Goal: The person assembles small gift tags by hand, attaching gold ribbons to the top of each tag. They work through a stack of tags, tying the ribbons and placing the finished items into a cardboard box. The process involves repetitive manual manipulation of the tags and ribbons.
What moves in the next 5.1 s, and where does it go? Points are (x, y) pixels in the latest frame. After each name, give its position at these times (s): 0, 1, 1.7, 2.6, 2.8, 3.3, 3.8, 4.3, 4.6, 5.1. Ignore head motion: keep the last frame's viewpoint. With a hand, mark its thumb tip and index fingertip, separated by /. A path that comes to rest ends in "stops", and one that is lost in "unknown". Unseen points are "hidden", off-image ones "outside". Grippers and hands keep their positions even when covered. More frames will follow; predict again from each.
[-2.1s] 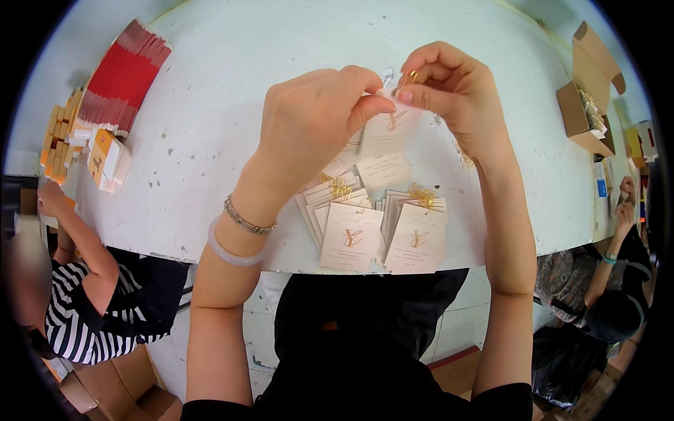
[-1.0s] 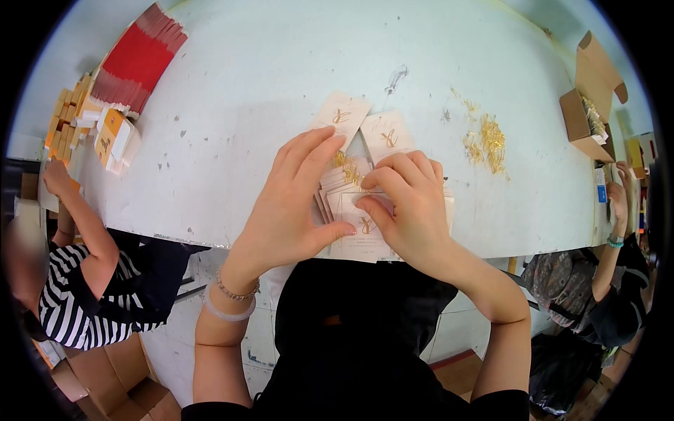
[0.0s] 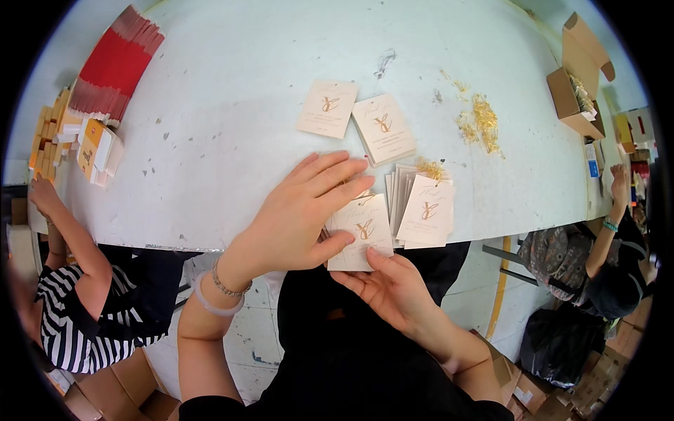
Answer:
stack of gift tags with gold pins: (360, 228) (343, 269) (341, 271) (314, 275) (317, 279) (319, 273) (327, 276) (371, 295) (387, 285) (401, 288)
left hand: (341, 233)/(369, 180) (330, 318)/(368, 206) (344, 305)/(352, 226) (300, 354)/(282, 170) (305, 338)/(274, 174) (313, 265)/(315, 191) (302, 264)/(341, 211) (325, 295)/(380, 183) (352, 277)/(395, 222) (383, 294)/(416, 244)
right hand: (370, 246)/(344, 241) (375, 262)/(348, 254) (379, 265)/(363, 250) (380, 272)/(365, 249) (377, 276)/(361, 256) (362, 309)/(359, 265) (361, 314)/(362, 271) (379, 315)/(359, 283) (382, 320)/(367, 280) (399, 294)/(379, 269)

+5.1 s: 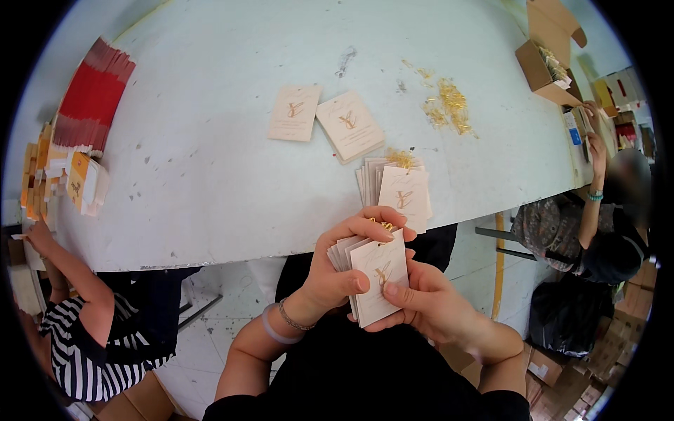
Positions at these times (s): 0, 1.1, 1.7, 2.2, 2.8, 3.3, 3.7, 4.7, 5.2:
stack of gift tags with gold pins: (375, 277) (412, 195) (412, 187) (411, 182) (390, 241) (376, 213) (375, 199) (402, 185) (419, 182)
left hand: (362, 285)/(392, 233) (406, 249)/(375, 189) (404, 242)/(384, 179) (396, 239)/(366, 175) (377, 240)/(391, 157) (352, 197)/(370, 142) (331, 179)/(362, 134) (373, 226)/(372, 130) (387, 158)/(408, 121)
right hand: (382, 284)/(363, 262) (420, 202)/(414, 191) (418, 188)/(416, 178) (418, 187)/(416, 174) (409, 240)/(384, 229) (405, 244)/(396, 216) (381, 266)/(420, 192) (416, 178)/(415, 164) (450, 184)/(422, 171)

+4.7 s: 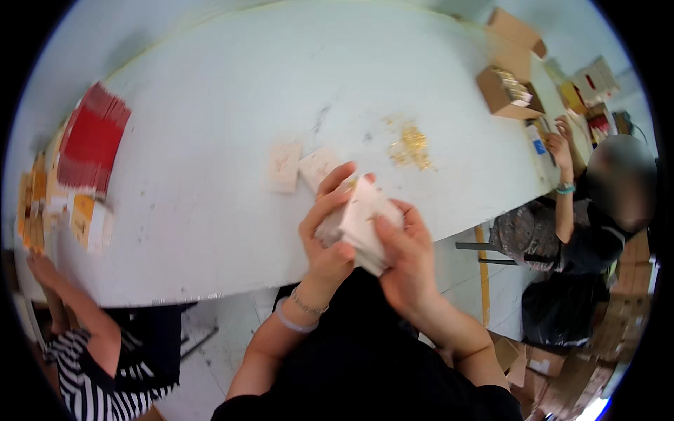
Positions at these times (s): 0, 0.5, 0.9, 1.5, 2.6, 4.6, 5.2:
stack of gift tags with gold pins: (368, 223) (398, 219) (523, 163) (546, 91) (539, 96) (525, 89) (530, 89)
left hand: (346, 257)/(341, 184) (351, 208)/(367, 175) (485, 137)/(486, 121) (513, 76)/(512, 70) (510, 95)/(511, 89) (473, 76)/(477, 47) (326, 136)/(309, 99)
right hand: (378, 216)/(379, 202) (405, 218)/(385, 208) (491, 163)/(470, 155) (531, 95)/(525, 87) (516, 106)/(511, 93) (511, 102)/(508, 81) (517, 107)/(512, 71)

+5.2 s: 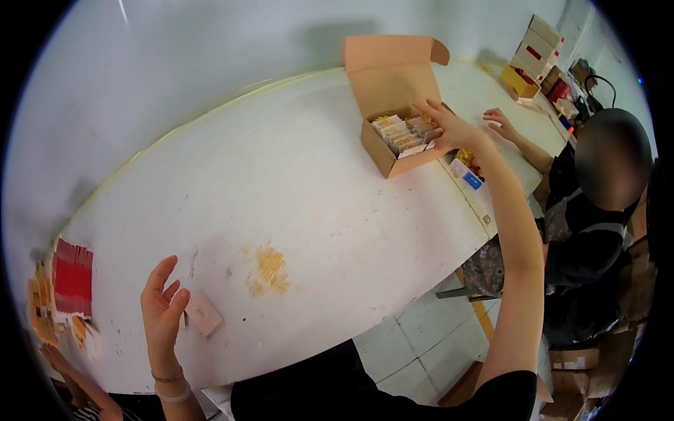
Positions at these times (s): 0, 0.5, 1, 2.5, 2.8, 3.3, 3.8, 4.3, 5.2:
cream gift tag: hidden (177, 309) (177, 309) (167, 304) (205, 336) (193, 329) (173, 321) (184, 324) (183, 320)
gold safety pin: hidden hidden hidden hidden hidden (270, 270) (185, 316) stops
left hand: (183, 290)/(171, 258) (175, 303)/(160, 272) (175, 297)/(163, 267) (167, 303)/(161, 281) (201, 332)/(195, 313) (186, 326)/(183, 309) (171, 320)/(170, 319) (182, 324)/(179, 324) (178, 319)/(177, 320)
right hand: (436, 146)/(417, 104) (436, 145)/(421, 98) (447, 149)/(440, 101) (311, 268)/(310, 261) (283, 277)/(287, 270) (271, 274)/(271, 270) (186, 316)/(185, 317) stops

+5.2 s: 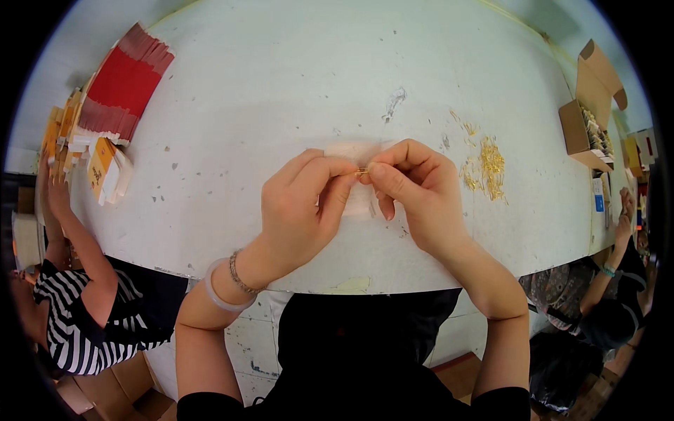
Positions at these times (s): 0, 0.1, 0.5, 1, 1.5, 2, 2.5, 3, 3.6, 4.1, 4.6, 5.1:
cream gift tag: (351, 179) (350, 179) (364, 180) (372, 179) (374, 180) (384, 209) (386, 203) (409, 225) (422, 271) stops
gold safety pin: (362, 173) (364, 173) (378, 159) (376, 178) (389, 168) (413, 188) (400, 179) (419, 190) (427, 229) (427, 229) hidden hidden
gold safety pin: hidden hidden hidden hidden hidden hidden hidden hidden hidden (444, 173) (399, 171) (400, 177)
left hand: (345, 174)/(348, 175) (341, 169)/(346, 169) (351, 184)/(351, 166) (346, 189)/(362, 178) (344, 184)/(369, 175) (369, 198)/(369, 165) (370, 200)/(377, 179) (386, 220)/(393, 204) (378, 179)/(368, 145) (388, 169)/(386, 140) (385, 172)/(388, 172) (382, 176)/(386, 178)
right hand: (372, 172)/(376, 177) (376, 172)/(375, 175) (390, 166)/(390, 141) (389, 173)/(376, 158) (400, 168)/(401, 170) (424, 180)/(425, 182) (406, 184)/(411, 188) (432, 183)/(436, 183) (452, 196)/(456, 189) (447, 170)/(454, 172) (406, 174)/(409, 176) (404, 179)/(411, 184)

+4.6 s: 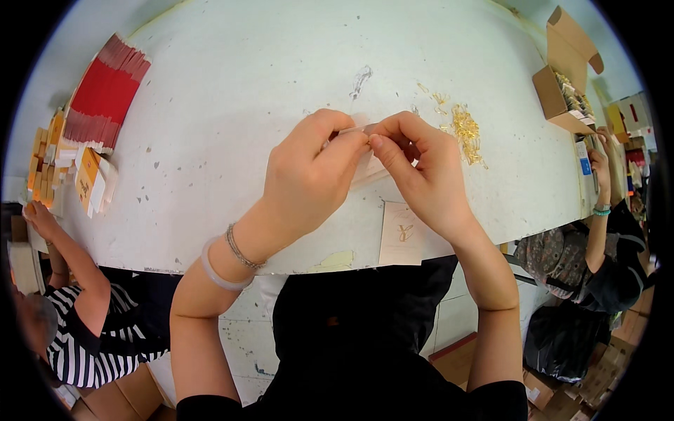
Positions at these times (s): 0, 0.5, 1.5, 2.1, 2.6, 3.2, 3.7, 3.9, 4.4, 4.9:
cream gift tag: (356, 133) (361, 135) (358, 139) (362, 154) (383, 191) (402, 237) (408, 234) stops
gold safety pin: (368, 140) (368, 144) (381, 116) (373, 121) (404, 181) (408, 206) (410, 198) stops
gold safety pin: hidden hidden hidden hidden hidden hidden hidden (440, 148) (396, 167) (375, 144)
left hand: (354, 143)/(356, 141) (351, 146)/(354, 146) (344, 144)/(353, 127) (351, 155)/(361, 130) (359, 179)/(391, 178) (394, 218)/(391, 211) (386, 215)/(387, 201) (391, 209)/(389, 193) (386, 167)/(385, 162) (358, 147)/(360, 153)
right hand: (374, 141)/(378, 144) (372, 145)/(381, 150) (388, 135)/(388, 130) (384, 148)/(383, 125) (405, 192)/(392, 172) (413, 200)/(414, 199) (437, 162)/(439, 159) (448, 146)/(452, 144) (406, 164)/(405, 165) (412, 144)/(412, 139)

